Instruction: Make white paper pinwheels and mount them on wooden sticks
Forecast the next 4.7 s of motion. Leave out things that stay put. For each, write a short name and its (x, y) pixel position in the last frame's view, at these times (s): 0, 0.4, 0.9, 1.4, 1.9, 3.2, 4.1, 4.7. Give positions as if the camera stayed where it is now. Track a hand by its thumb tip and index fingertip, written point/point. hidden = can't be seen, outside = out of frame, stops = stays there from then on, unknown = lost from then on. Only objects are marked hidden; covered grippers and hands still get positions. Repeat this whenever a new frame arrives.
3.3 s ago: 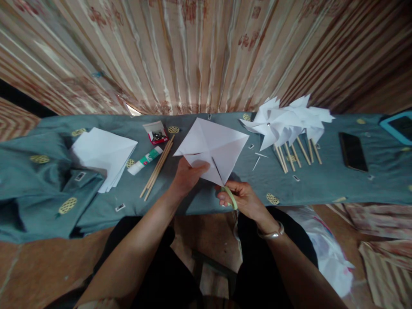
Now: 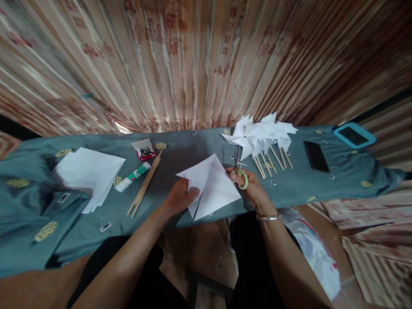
creased white paper square: (207, 186) (210, 175) (198, 161) (175, 149) (176, 150) (178, 152) (182, 154) (182, 155)
green-handled scissors: (238, 171) (239, 169) (230, 165) (214, 184) (208, 194) stops
left hand: (199, 191)/(201, 191) (193, 172)/(199, 172) (190, 166)/(191, 164) (164, 157)/(164, 153) (167, 153)/(166, 151) (165, 158)/(168, 151) (168, 159)/(169, 152) (169, 159)/(171, 153)
right hand: (228, 176)/(226, 174) (227, 174)/(229, 170) (217, 169)/(221, 166) (212, 187)/(204, 188) (205, 201)/(200, 201) (203, 205)/(201, 202) stops

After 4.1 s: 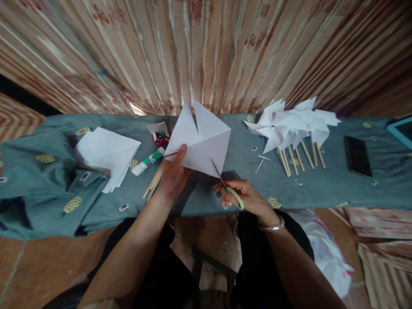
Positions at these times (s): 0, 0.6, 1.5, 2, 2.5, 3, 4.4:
creased white paper square: (200, 142) (200, 142) (204, 145) (207, 146) stops
left hand: (185, 146)/(186, 138) (185, 146)/(187, 139) (191, 149)/(191, 142) (195, 150)/(194, 143) (193, 150)/(193, 144) (194, 151)/(195, 145) (196, 152)/(197, 144)

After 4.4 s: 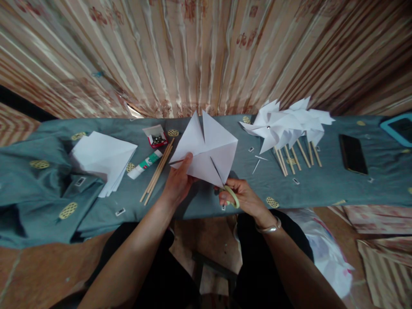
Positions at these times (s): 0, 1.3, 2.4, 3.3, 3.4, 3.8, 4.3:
creased white paper square: (205, 149) (206, 151) (220, 177) (219, 159) (212, 162) (205, 158) (191, 143)
green-handled scissors: (226, 187) (227, 188) (260, 169) (248, 166) (243, 167) (238, 170) (231, 193)
left hand: (192, 154)/(193, 146) (192, 155)/(193, 147) (209, 169)/(205, 167) (219, 172)/(216, 161) (222, 175)/(218, 166) (214, 172)/(209, 164) (203, 157)/(195, 149)
right hand: (217, 196)/(216, 193) (215, 196)/(217, 194) (246, 179)/(249, 167) (232, 169)/(237, 166) (229, 171)/(234, 167) (223, 175)/(228, 171) (227, 197)/(218, 193)

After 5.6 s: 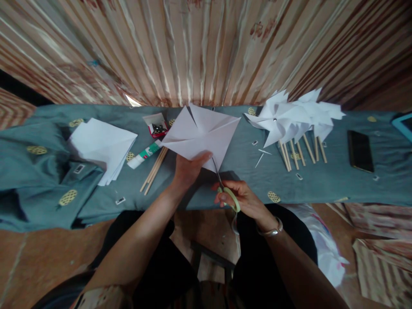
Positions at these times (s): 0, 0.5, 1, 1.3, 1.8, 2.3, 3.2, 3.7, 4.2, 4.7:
creased white paper square: (202, 136) (201, 136) (200, 136) (201, 135) (201, 135) (201, 134) (211, 141) (211, 142) (213, 143) (213, 144)
left hand: (212, 153)/(203, 143) (210, 152)/(202, 142) (209, 152)/(202, 143) (207, 150)/(202, 145) (206, 152)/(201, 144) (207, 152)/(202, 147) (214, 160)/(208, 155) (213, 160)/(208, 154) (214, 162)/(209, 156) (216, 163)/(211, 158)
right hand: (216, 196)/(212, 194) (215, 198)/(213, 194) (215, 199)/(213, 194) (215, 199)/(214, 192) (216, 196)/(215, 191) (215, 197)/(214, 191) (219, 192)/(218, 192) (217, 195)/(217, 191) (217, 192)/(218, 191) (216, 193)/(213, 173)

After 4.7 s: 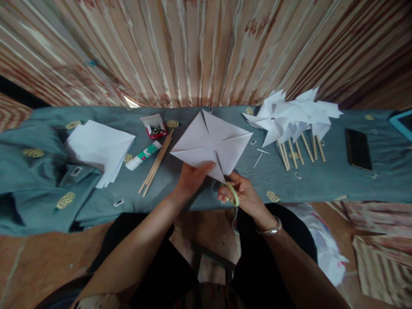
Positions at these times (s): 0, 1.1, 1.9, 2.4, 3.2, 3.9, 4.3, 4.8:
creased white paper square: (212, 144) (212, 145) (198, 140) (214, 160) (205, 161) stops
green-handled scissors: (228, 185) (228, 184) (239, 190) (258, 170) (263, 166) stops
left hand: (214, 164)/(210, 159) (215, 165)/(210, 158) (204, 157)/(197, 151) (218, 174)/(212, 168) (205, 178)/(210, 168) (208, 182)/(211, 169) stops
right hand: (215, 193)/(212, 174) (215, 192)/(213, 177) (230, 202)/(232, 184) (260, 177)/(268, 167) (262, 167)/(265, 160) (217, 157)/(225, 141) (226, 156)/(232, 141) (240, 156)/(240, 141)

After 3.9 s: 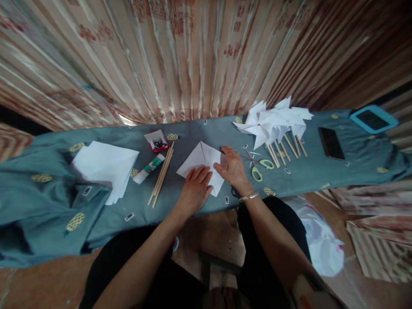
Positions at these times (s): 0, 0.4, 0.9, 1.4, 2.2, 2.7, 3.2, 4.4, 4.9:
left hand: (212, 186)/(213, 174) (212, 186)/(214, 175) (210, 186)/(213, 175) (210, 185)/(210, 169) (198, 187)/(196, 172) (192, 188)/(190, 174) (190, 188)/(187, 175) (212, 194)/(213, 180) (213, 193)/(214, 179)
right hand: (216, 163)/(221, 148) (225, 161)/(228, 147) (236, 159)/(234, 147) (217, 171)/(211, 168) (217, 173)/(212, 168) (217, 173)/(212, 167) (217, 174)/(212, 167) (211, 168)/(202, 159) (207, 158)/(200, 153)

